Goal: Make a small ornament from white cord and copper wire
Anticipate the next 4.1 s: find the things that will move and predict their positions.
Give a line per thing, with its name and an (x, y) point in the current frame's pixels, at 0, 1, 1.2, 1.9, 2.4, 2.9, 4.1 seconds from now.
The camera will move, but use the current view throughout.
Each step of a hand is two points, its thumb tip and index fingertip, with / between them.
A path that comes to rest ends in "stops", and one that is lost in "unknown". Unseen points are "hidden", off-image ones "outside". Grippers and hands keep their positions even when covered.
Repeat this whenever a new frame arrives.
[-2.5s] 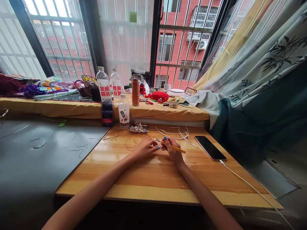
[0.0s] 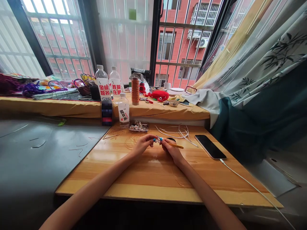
small white cord ornament: (158, 141) (156, 144) (156, 145) (156, 144) (155, 142) (156, 141) (158, 148)
left hand: (156, 140)/(158, 139) (157, 142)/(156, 142) (156, 143)/(155, 145) (154, 142)/(155, 144) (153, 140)/(154, 142) (154, 140)/(156, 139) (156, 147)/(160, 146)
right hand: (162, 139)/(161, 145) (158, 143)/(158, 149) (158, 144)/(158, 150) (158, 143)/(158, 149) (159, 141)/(159, 147) (158, 142)/(157, 145) (164, 139)/(164, 139)

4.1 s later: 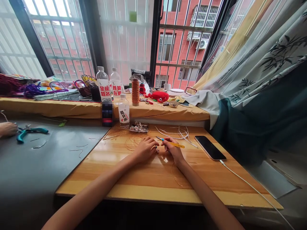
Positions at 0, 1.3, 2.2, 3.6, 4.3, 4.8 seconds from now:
left hand: (156, 148)/(160, 147) (157, 150)/(159, 147) (155, 150)/(158, 151) (154, 153)/(158, 156) stops
right hand: (164, 140)/(164, 140) (165, 140)/(165, 140) (161, 143)/(162, 146) stops

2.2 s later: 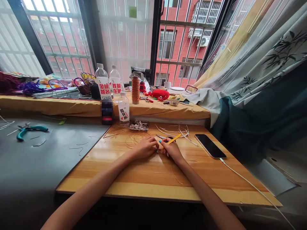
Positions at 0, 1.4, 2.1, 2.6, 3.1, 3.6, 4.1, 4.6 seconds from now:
yellow tweezers: (172, 141) (170, 142) (172, 141) (171, 141) (171, 141) (168, 145) (169, 150) (155, 158)
left hand: (155, 148)/(158, 149) (154, 151)/(158, 154) (156, 152)/(159, 151) (156, 150)/(159, 152) (157, 150)/(158, 152) (157, 151)/(158, 152) (143, 131)/(145, 128) (136, 131)/(136, 125)
right hand: (161, 142)/(162, 144) (159, 143)/(159, 145) (161, 142)/(161, 144) (161, 142)/(160, 145) (161, 143)/(160, 144) (160, 144)/(158, 143) (160, 142)/(159, 141) (161, 146)/(156, 146)

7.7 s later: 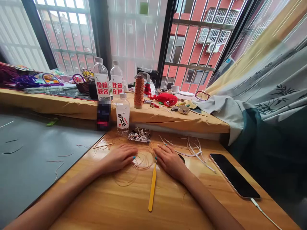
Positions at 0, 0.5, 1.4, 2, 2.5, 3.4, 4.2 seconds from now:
yellow tweezers: (153, 187) (153, 187) (153, 193) (167, 180) (171, 171) stops
small white cord ornament: hidden hidden hidden (124, 163) (129, 164) (130, 165) (109, 130)
left hand: (134, 157)/(139, 152) (135, 156)/(140, 153) (127, 158)/(129, 149) (117, 162)/(118, 161) (122, 161)/(124, 164) (128, 164)/(128, 159) (111, 129)/(109, 130)
right hand: (160, 156)/(155, 150) (162, 153)/(159, 152) (149, 175)/(152, 180) (163, 155)/(169, 162) (138, 187)/(132, 180) (140, 182)/(133, 176) (141, 182)/(135, 178)

